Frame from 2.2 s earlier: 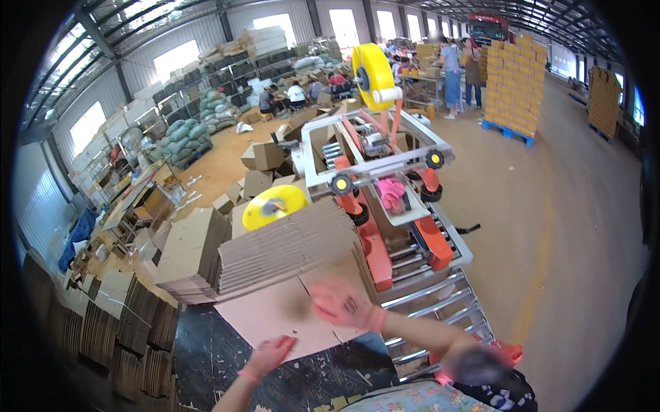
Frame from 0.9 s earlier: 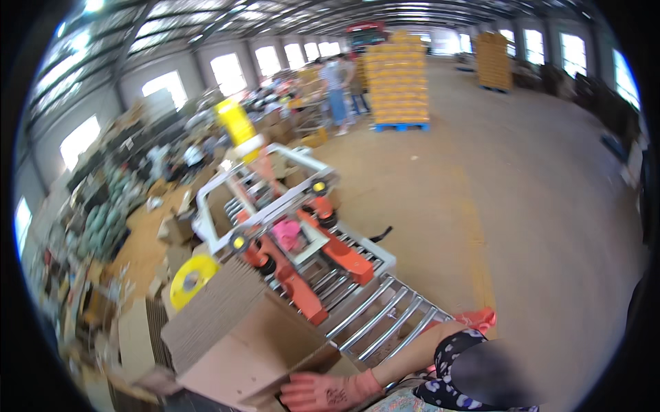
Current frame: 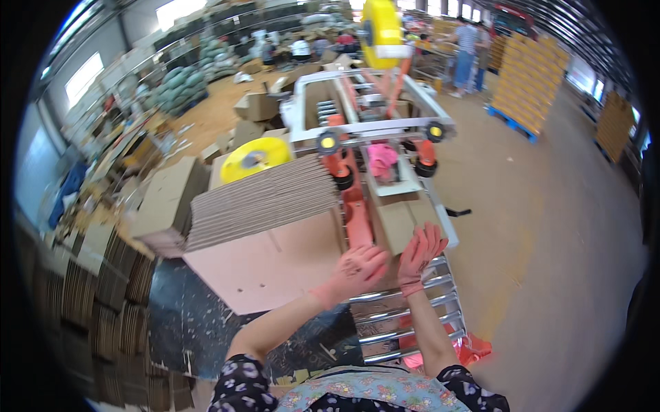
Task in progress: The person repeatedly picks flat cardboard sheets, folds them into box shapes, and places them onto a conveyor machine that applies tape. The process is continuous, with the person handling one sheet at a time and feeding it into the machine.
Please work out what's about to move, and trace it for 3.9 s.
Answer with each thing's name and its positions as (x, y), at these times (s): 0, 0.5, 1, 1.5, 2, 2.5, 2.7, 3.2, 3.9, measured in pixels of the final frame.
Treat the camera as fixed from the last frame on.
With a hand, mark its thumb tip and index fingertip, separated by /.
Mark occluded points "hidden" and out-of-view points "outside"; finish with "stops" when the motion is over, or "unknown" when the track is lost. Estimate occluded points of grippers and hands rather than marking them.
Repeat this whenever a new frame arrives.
brown cardboard box: (404, 225) (380, 193) hidden hidden hidden hidden hidden hidden hidden
brown cardboard box: (268, 263) (258, 297) (316, 347) (408, 317) (397, 221) hidden hidden hidden hidden
brown cardboard box: hidden (266, 258) (266, 258) (266, 258) (266, 258) (267, 308) (302, 339) (317, 348) (400, 215)
left hand: (379, 268)/(379, 257) (229, 276)/(218, 262) (289, 378)/(289, 357) (385, 266)/(386, 256) (319, 273)/(321, 263) (234, 268)/(215, 265) (301, 341)/(292, 330) (279, 327)/(272, 309) (354, 268)/(354, 257)
right hand: (396, 243)/(402, 229) (289, 329)/(283, 320) (317, 364)/(305, 350) (439, 347)/(444, 332) (343, 233)/(347, 215) (325, 356)/(320, 346) (344, 388)/(348, 383) (364, 345)/(363, 324) (380, 237)/(386, 224)

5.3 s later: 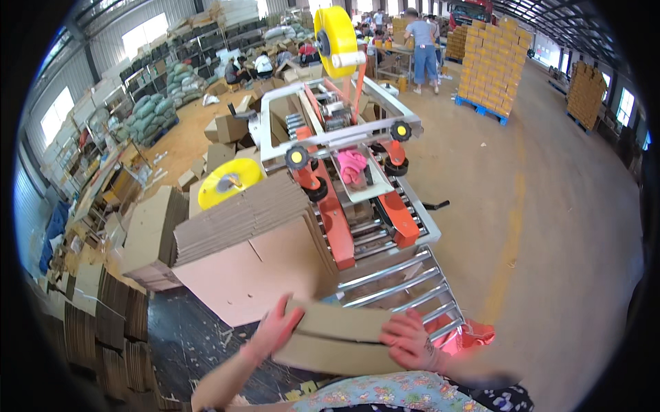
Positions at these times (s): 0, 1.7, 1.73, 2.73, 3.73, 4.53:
brown cardboard box: (258, 270) (306, 355) (308, 350) (379, 211) hidden hidden
brown cardboard box: hidden (250, 266) (250, 266) (257, 262) (313, 352) (407, 265)
left hand: (306, 312)/(295, 297) (282, 359)/(276, 335) (281, 354)/(272, 330) (265, 272)/(258, 262) (283, 375)/(281, 364) (399, 228)/(404, 214)
right hand: (394, 349)/(390, 336) (323, 344)/(309, 327) (335, 339)/(321, 321) (262, 248)/(256, 227) (316, 380)/(313, 369) (443, 289)/(444, 276)

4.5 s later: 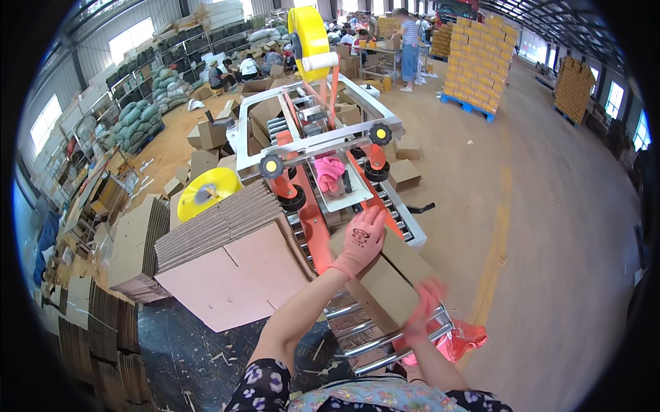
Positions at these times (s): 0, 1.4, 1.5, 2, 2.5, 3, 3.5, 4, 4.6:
brown cardboard box: (235, 278) (233, 297) (236, 309) (288, 362) (335, 345) (373, 246) (342, 207) hidden hidden
brown cardboard box: hidden hidden (228, 302) (228, 302) (228, 302) (228, 302) (186, 298) (258, 381) (291, 378)
left hand: (381, 237)/(385, 222) (211, 298)/(201, 280) (202, 294)/(187, 280) (282, 373)/(277, 364) (273, 340)/(260, 317) (382, 252)/(390, 234) (212, 284)/(201, 268) (274, 352)/(260, 359) (268, 343)/(255, 323)
right hand: (428, 297)/(429, 284) (239, 309)/(236, 299) (257, 340)/(252, 333) (292, 393)/(302, 388) (363, 357)/(360, 345) (397, 273)/(398, 263) (240, 280)/(228, 261) (311, 394)/(315, 390) (366, 365)/(358, 346)

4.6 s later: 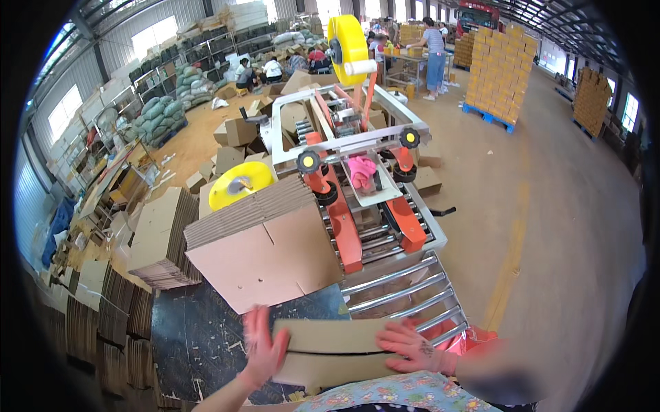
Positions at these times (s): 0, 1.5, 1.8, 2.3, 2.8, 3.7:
brown cardboard box: (266, 257) (315, 347) (319, 357) (421, 298) (379, 221) hidden
brown cardboard box: hidden (266, 254) (266, 254) (266, 254) (266, 254) (310, 343)
left hand: (291, 333)/(279, 313) (304, 356)/(300, 351) (300, 369)/(293, 345) (396, 257)/(393, 246) (318, 265)/(315, 256) (290, 363)/(287, 348)
right hand: (386, 356)/(380, 337) (334, 375)/(336, 371) (330, 350)/(320, 331) (462, 324)/(453, 318) (330, 237)/(330, 216) (316, 370)/(307, 364)

